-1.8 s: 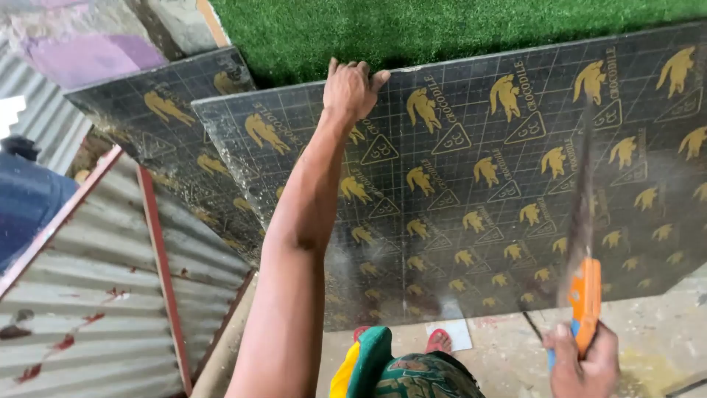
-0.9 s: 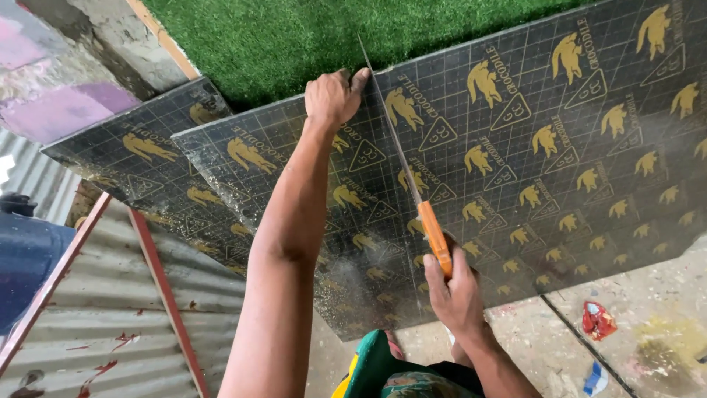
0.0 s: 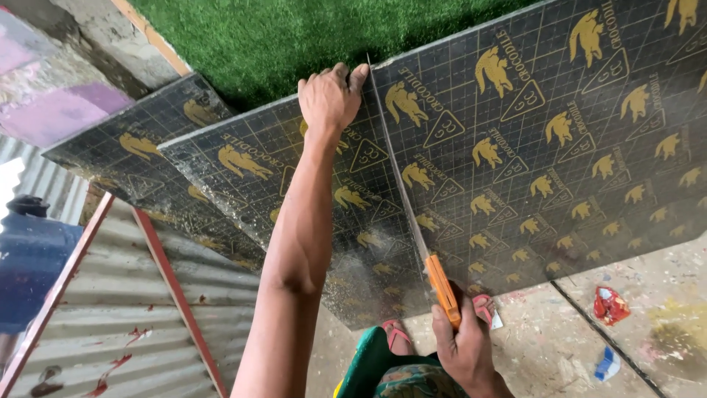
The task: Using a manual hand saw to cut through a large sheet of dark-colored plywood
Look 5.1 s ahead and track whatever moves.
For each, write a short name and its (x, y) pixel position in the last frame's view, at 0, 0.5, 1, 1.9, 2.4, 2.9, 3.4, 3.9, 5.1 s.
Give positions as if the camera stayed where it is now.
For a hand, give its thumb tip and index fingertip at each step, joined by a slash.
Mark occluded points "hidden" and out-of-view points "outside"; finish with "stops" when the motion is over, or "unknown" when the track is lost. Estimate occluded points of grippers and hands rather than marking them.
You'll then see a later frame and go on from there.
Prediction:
hand saw with orange handle: (416, 230) (408, 177) (401, 156) (415, 182) (396, 122) (390, 93) (398, 105) (424, 170) (372, 71)
large dark plywood sheet with crocodile logos: (478, 180) (474, 177) (475, 178) (475, 167) (472, 169) (462, 168) (457, 161) (461, 163) (442, 166)
left hand: (366, 66)/(347, 83) (364, 68)/(347, 88) (368, 67)/(349, 89) (368, 67)/(350, 88) (360, 73)/(348, 86) (368, 106)/(349, 78) stops
right hand: (438, 311)/(449, 285) (424, 257)/(431, 257) (415, 235)/(424, 243) (438, 264)/(445, 245) (411, 198)/(418, 188) (401, 158)/(409, 157) (409, 181)/(412, 187) (442, 257)/(458, 255) (391, 128)/(411, 93)

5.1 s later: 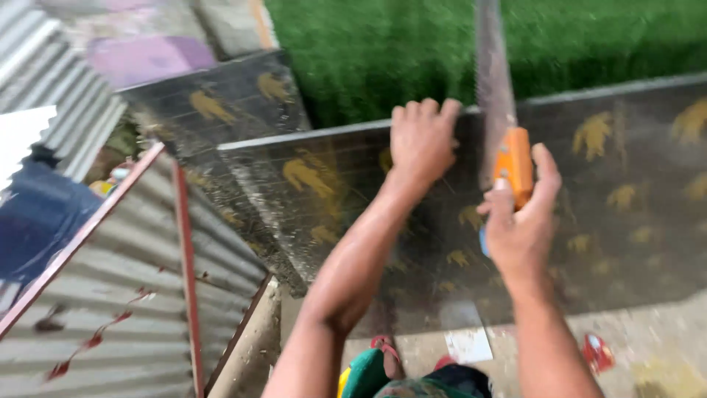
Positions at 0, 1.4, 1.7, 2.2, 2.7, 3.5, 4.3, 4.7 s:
hand saw with orange handle: (499, 116) (495, 146) (499, 213) (493, 147) (495, 141) (491, 141) (492, 203) (484, 130)
right hand: (507, 182)/(540, 149) (491, 207)/(512, 201) (509, 298)/(520, 296) (486, 209)/(500, 203) (496, 201)/(506, 203) (491, 211)/(508, 222) (499, 291)/(506, 298) (481, 199)/(493, 199)

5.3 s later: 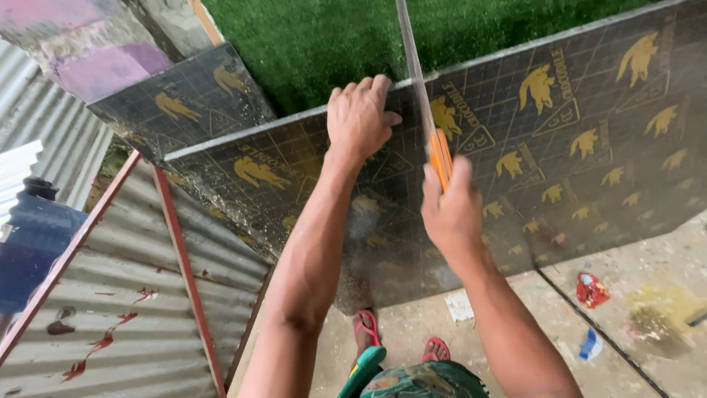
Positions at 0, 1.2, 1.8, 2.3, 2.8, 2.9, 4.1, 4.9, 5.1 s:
hand saw with orange handle: (425, 111) (437, 157) (441, 178) (450, 204) (432, 132) (443, 182) (434, 133) (448, 200) (442, 179)
right hand: (429, 173)/(444, 173) (449, 234)/(459, 237) (458, 260)/(465, 260) (467, 291)/(481, 284) (442, 206)/(455, 207) (458, 264)/(467, 272) (444, 198)/(457, 204) (464, 283)/(470, 289) (456, 257)/(460, 249)

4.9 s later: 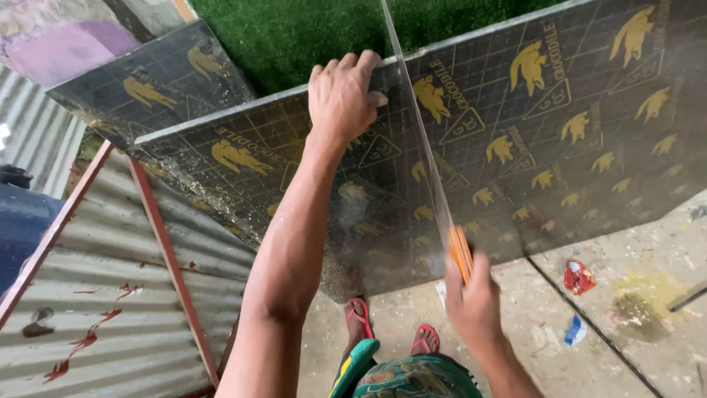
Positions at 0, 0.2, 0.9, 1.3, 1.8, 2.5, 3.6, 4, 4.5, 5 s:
hand saw with orange handle: (435, 182) (428, 161) (430, 155) (430, 157) (418, 88) (417, 96) (423, 119) (436, 175) (421, 93) (415, 86)
right hand: (451, 268)/(456, 273) (443, 241)/(447, 233) (445, 229)/(454, 231) (444, 234)/(455, 243) (427, 142)/(442, 150) (424, 157)/(438, 166) (435, 184)/(447, 194) (453, 258)/(458, 266) (428, 158)/(442, 160) (415, 138)/(433, 148)

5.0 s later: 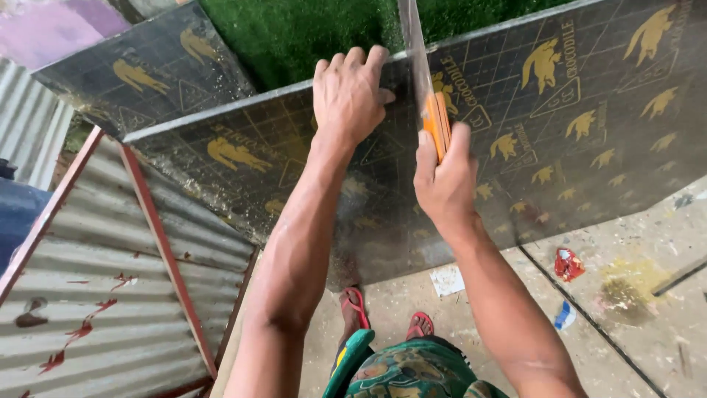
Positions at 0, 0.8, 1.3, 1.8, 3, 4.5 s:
hand saw with orange handle: (423, 83) (423, 77) (430, 94) (440, 142) (444, 175) (443, 179)
large dark plywood sheet with crocodile logos: (486, 164) (486, 162) (501, 166) (485, 166) (487, 171) (483, 163)
right hand: (422, 138)/(440, 149) (429, 138)/(448, 147) (439, 147)/(450, 153) (457, 218)/(462, 226) (460, 265)/(470, 270) (463, 270)/(476, 261)

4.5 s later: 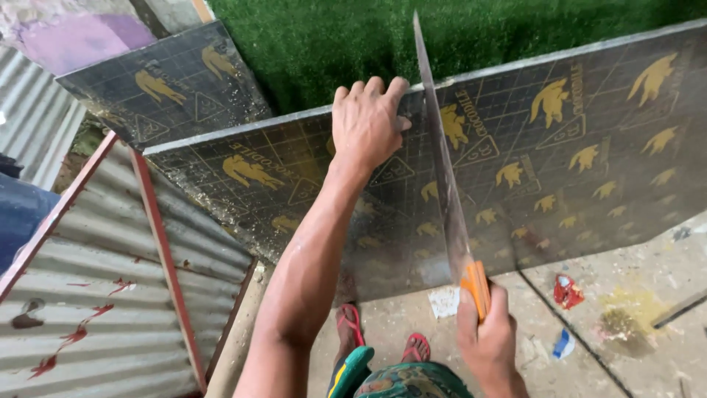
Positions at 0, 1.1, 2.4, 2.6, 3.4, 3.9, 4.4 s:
hand saw with orange handle: (451, 205) (444, 121) (443, 104) (446, 171) (443, 112) (439, 103) (438, 99)
right hand: (467, 296)/(480, 287) (447, 181)/(462, 191) (441, 164)/(456, 171) (451, 244)/(464, 253) (443, 173)/(456, 179) (440, 173)/(449, 169) (433, 179)/(444, 180)

